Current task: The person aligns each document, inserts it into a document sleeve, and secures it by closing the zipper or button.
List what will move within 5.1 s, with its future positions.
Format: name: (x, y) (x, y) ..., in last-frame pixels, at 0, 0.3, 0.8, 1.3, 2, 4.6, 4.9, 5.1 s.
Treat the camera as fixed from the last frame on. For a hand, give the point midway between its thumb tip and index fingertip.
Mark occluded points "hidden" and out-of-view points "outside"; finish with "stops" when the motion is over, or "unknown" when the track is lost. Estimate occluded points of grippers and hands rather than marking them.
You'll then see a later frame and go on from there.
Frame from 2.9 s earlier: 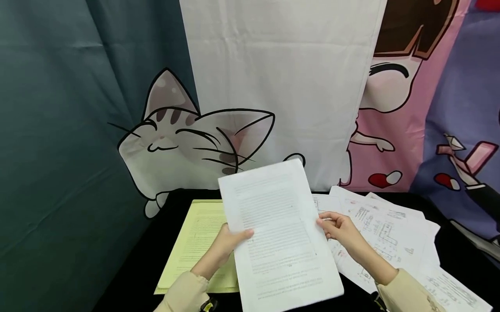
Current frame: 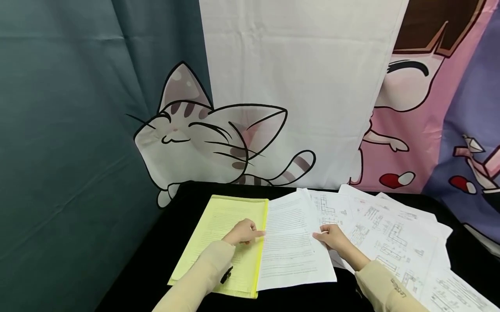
yellow translucent zip document sleeve: (225, 243) (224, 242) (233, 240) (233, 239) (237, 237) (234, 232) stops
white sheet of printed text: (291, 239) (289, 241) (273, 242) (271, 244) (245, 237) stops
technical drawing sheet with red stamp: (391, 241) (391, 241) (391, 241) (391, 241) (391, 241) (355, 245) (344, 241) (340, 228)
left hand: (259, 238) (257, 248) (268, 239) (269, 235) (273, 233) (308, 224) (294, 218) (287, 198)
right hand: (314, 239) (312, 241) (297, 242) (298, 243) (280, 245) (421, 236) (390, 229) (385, 219)

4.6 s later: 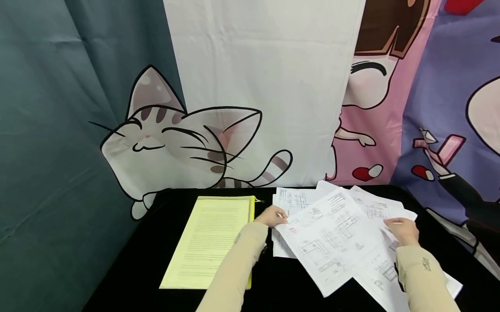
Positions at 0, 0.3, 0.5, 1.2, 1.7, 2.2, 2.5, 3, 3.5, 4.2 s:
technical drawing sheet with red stamp: (330, 238) (320, 236) (315, 223) (283, 197) (272, 199) (271, 179) (259, 181) (249, 176) (253, 190) (266, 224)
left hand: (289, 222) (275, 217) (267, 199) (240, 199) (220, 200) (229, 196) (242, 195) (242, 197) (243, 211) (247, 230)
right hand: (391, 224) (364, 220) (359, 211) (335, 196) (325, 198) (321, 205) (306, 210) (298, 215) (316, 209) (309, 212)

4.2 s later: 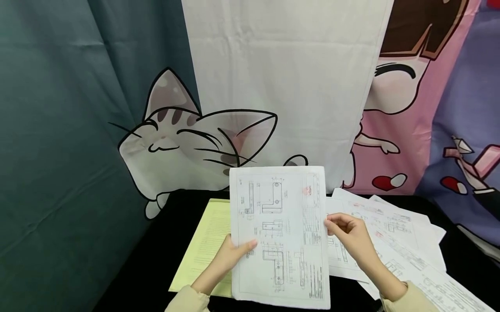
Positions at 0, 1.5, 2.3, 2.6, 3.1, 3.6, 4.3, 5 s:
technical drawing sheet with red stamp: (279, 234) (289, 199) (264, 217) (270, 234) (283, 242) (289, 217) (276, 214) (244, 221)
left hand: (258, 238) (250, 222) (226, 229) (229, 236) (236, 240) (235, 242) (248, 225) (221, 230)
right hand: (325, 223) (323, 226) (337, 218) (330, 222) (326, 227) (335, 217) (317, 221) (322, 232)

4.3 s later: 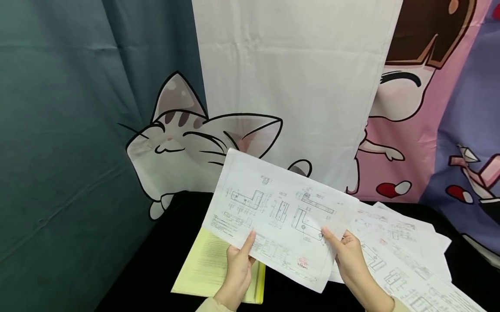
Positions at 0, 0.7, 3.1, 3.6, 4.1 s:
yellow translucent zip document sleeve: (217, 256) (217, 256) (228, 246) (233, 248) (236, 259)
technical drawing sheet with red stamp: (280, 218) (248, 223) hidden hidden (313, 253)
left hand: (252, 228) (225, 232) (260, 272) (263, 262) (269, 278)
right hand: (322, 226) (327, 237) unknown

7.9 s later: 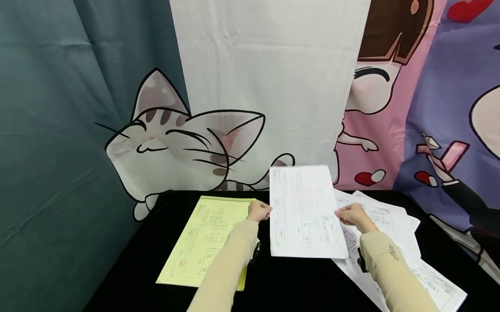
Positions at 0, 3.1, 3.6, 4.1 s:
technical drawing sheet with L-shaped diagram: (305, 213) hidden hidden (289, 245)
left hand: (273, 208) (242, 253) (241, 248) (245, 250)

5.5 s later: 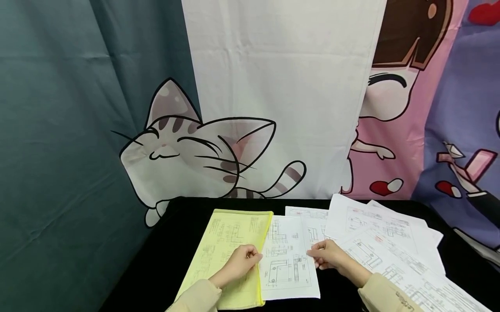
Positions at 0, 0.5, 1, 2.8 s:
yellow translucent zip document sleeve: (228, 256) (231, 257) (238, 261) (227, 257)
technical drawing sheet with L-shaped diagram: (280, 256) (259, 256) hidden (229, 257)
technical drawing sheet with red stamp: (395, 275) (395, 275) (395, 275) (372, 269)
left hand: (261, 261) (266, 263) (271, 262) (305, 243)
right hand: (307, 256) (283, 257) unknown

